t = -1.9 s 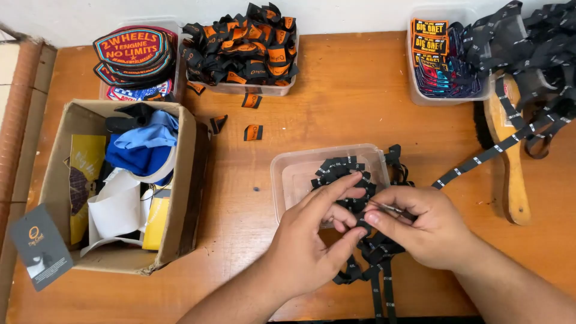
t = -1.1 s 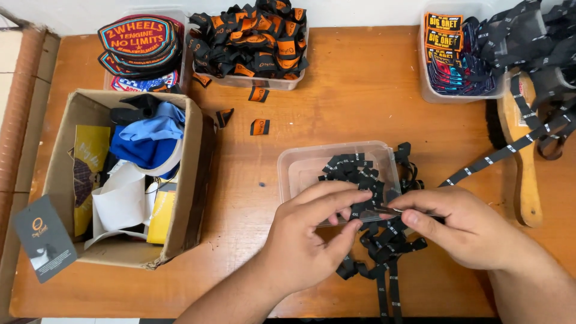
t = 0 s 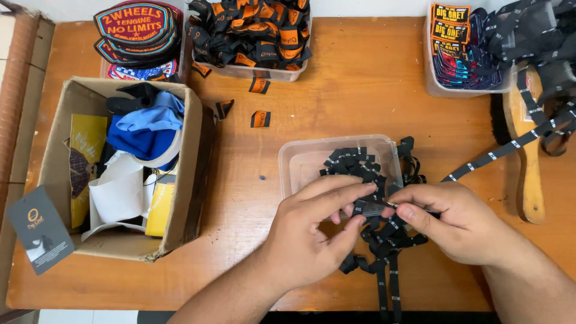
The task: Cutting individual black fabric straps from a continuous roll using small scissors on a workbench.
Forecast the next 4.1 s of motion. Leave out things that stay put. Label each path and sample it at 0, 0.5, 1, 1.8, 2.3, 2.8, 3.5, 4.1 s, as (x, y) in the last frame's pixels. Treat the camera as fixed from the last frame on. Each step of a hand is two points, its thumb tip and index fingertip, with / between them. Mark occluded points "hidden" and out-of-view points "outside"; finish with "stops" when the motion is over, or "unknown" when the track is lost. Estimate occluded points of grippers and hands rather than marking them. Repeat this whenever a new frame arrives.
small metal thread snips: (391, 205) (389, 206) (389, 208) (389, 196) (409, 207) (413, 180) (396, 206) (393, 208)
long black fabric strap with white print: (360, 208) (360, 209) (362, 209) (361, 213) (376, 220) (367, 211) (360, 210) (359, 210)
left hand: (363, 217)/(373, 187) (362, 219)/(374, 190) (364, 221)/(375, 188) (360, 214)/(363, 169) (377, 227)/(375, 180) (368, 224)/(379, 196) (362, 218)/(373, 190) (363, 219)/(373, 189)
right hand: (401, 211)/(384, 211) (400, 213)/(383, 214) (400, 212)/(384, 213) (399, 201)/(378, 203) (384, 216)/(382, 213) (419, 191)/(402, 171) (406, 209)/(385, 213) (404, 214)/(384, 216)

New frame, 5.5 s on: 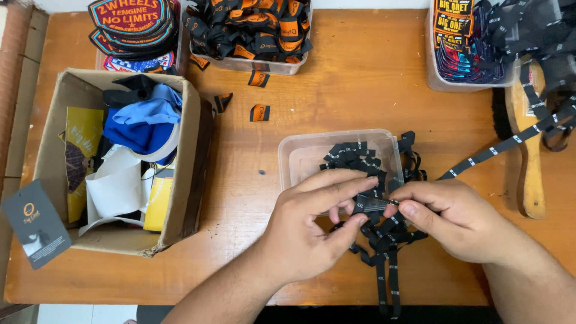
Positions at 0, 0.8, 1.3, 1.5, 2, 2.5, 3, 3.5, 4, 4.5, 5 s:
small metal thread snips: (392, 202) (408, 191) (412, 197) (419, 183) (405, 193) (395, 202) (393, 203) (397, 194) (401, 186) (413, 194) (416, 180)
long black fabric strap with white print: (360, 206) (357, 207) (376, 212) (382, 217) (357, 199) (363, 208) (363, 209) (357, 209) (355, 209) (378, 211) (360, 203)
left hand: (363, 214)/(374, 182) (355, 203)/(361, 167) (380, 223)/(364, 162) (384, 229)/(388, 213) (363, 207)/(369, 179) (368, 219)/(376, 186) (370, 220)/(377, 189) (355, 212)/(355, 149) (349, 205)/(357, 157) (379, 225)/(371, 176) (362, 215)/(372, 185)
right hand: (404, 208)/(385, 212) (406, 201)/(382, 179) (389, 205)/(387, 200) (394, 192)/(394, 189) (417, 198)/(394, 203) (407, 208)/(386, 209) (406, 209)/(385, 211) (409, 198)/(385, 201) (412, 190)/(385, 193) (387, 200)/(387, 196) (430, 181)/(399, 190)

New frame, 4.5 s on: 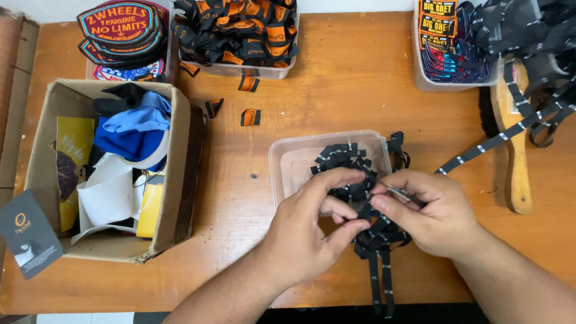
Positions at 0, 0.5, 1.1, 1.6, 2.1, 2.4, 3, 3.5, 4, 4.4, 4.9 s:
small metal thread snips: (401, 193) (404, 180) (383, 201) (381, 202) (381, 200) (386, 192) (391, 206) (406, 186) (392, 199) (390, 200) (387, 200)
long black fabric strap with white print: (366, 212) (347, 205) (352, 210) (352, 211) (350, 212) (344, 209) (364, 216) (368, 217) (354, 214) stops
left hand: (367, 226)/(357, 178) (350, 216)/(358, 186) (357, 221)/(363, 190) (357, 224)/(365, 191) (354, 223)/(362, 183) (343, 211)/(340, 153) (367, 224)/(356, 157) (366, 244)/(382, 207) (355, 235)/(368, 175) (354, 240)/(372, 180) (354, 239)/(372, 179)
right hand: (377, 201)/(376, 196) (417, 180)/(388, 190) (393, 207)/(373, 208) (392, 207)/(371, 208) (393, 203)/(375, 206) (397, 195)/(373, 195) (369, 216)/(366, 210) (384, 193)/(376, 185) (406, 200)/(383, 206) (403, 205)/(378, 206) (400, 204)/(380, 207)

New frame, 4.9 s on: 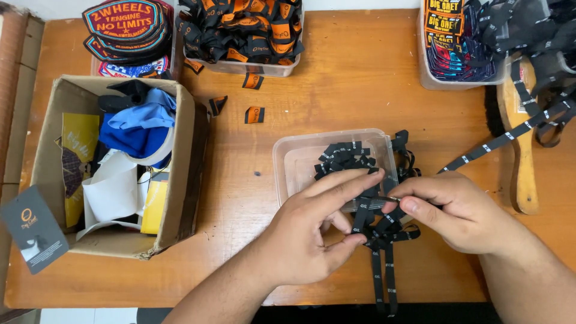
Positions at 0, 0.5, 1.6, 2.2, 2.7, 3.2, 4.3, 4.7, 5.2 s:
small metal thread snips: (392, 199) (394, 197) (407, 193) (413, 188) (391, 199) (391, 200) (405, 196) (411, 187) (401, 197)
long black fabric strap with white print: (361, 216) (358, 225) (372, 210) (357, 209) (361, 212) (361, 213) (369, 214) (373, 216) (359, 209)
left hand: (359, 238)/(378, 178) (358, 237)/(377, 175) (371, 225)/(377, 203) (361, 223)/(371, 183) (361, 226)/(372, 181) (363, 226)/(374, 183) (367, 227)/(367, 158) (372, 234)/(383, 215) (365, 227)/(372, 183)
right hand: (405, 203)/(384, 206) (404, 202)/(384, 204) (380, 204)/(381, 201) (426, 190)/(401, 191) (405, 204)/(382, 204) (404, 205)/(384, 205) (378, 206)/(379, 200) (383, 199)/(385, 196) (418, 199)/(398, 200)

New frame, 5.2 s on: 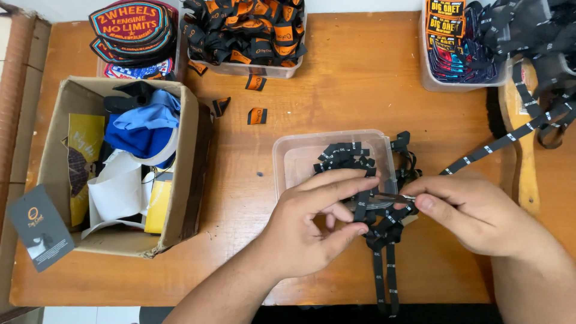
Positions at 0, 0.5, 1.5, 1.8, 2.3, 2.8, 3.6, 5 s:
long black fabric strap with white print: (361, 210) (365, 212) (366, 212) (358, 214) (364, 211) (374, 214) (363, 208) (364, 213)
left hand: (367, 227)/(374, 184) (369, 227)/(378, 185) (369, 228)/(378, 185) (359, 220)/(358, 149) (371, 221)/(353, 151) (378, 225)/(361, 156) (367, 227)/(374, 184) (370, 230)/(376, 179)
right hand: (420, 200)/(399, 201) (409, 205)/(389, 205) (407, 205)/(387, 205) (412, 195)/(394, 195) (393, 208)/(377, 185) (382, 215)/(383, 213) (421, 198)/(400, 203) (416, 207)/(391, 206)

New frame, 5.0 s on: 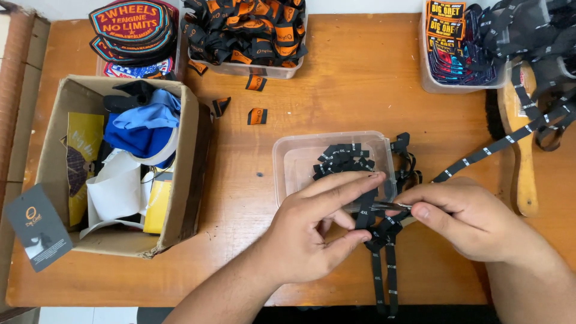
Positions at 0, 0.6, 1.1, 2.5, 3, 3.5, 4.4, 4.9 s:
small metal thread snips: (400, 207) (394, 207) (392, 205) (414, 183) (399, 200) (395, 201) (403, 190) (399, 204)
left hand: (370, 231)/(376, 180) (370, 231)/(377, 179) (367, 233)/(377, 180) (374, 233)/(390, 203) (367, 228)/(376, 184) (366, 230)/(378, 185) (358, 219)/(351, 145) (369, 225)/(369, 170)
right hand: (415, 208)/(390, 208) (407, 209)/(384, 210) (406, 208)/(385, 207) (398, 191)/(390, 181) (414, 205)/(394, 205) (409, 205)/(387, 205) (412, 193)/(393, 193) (380, 217)/(367, 196)

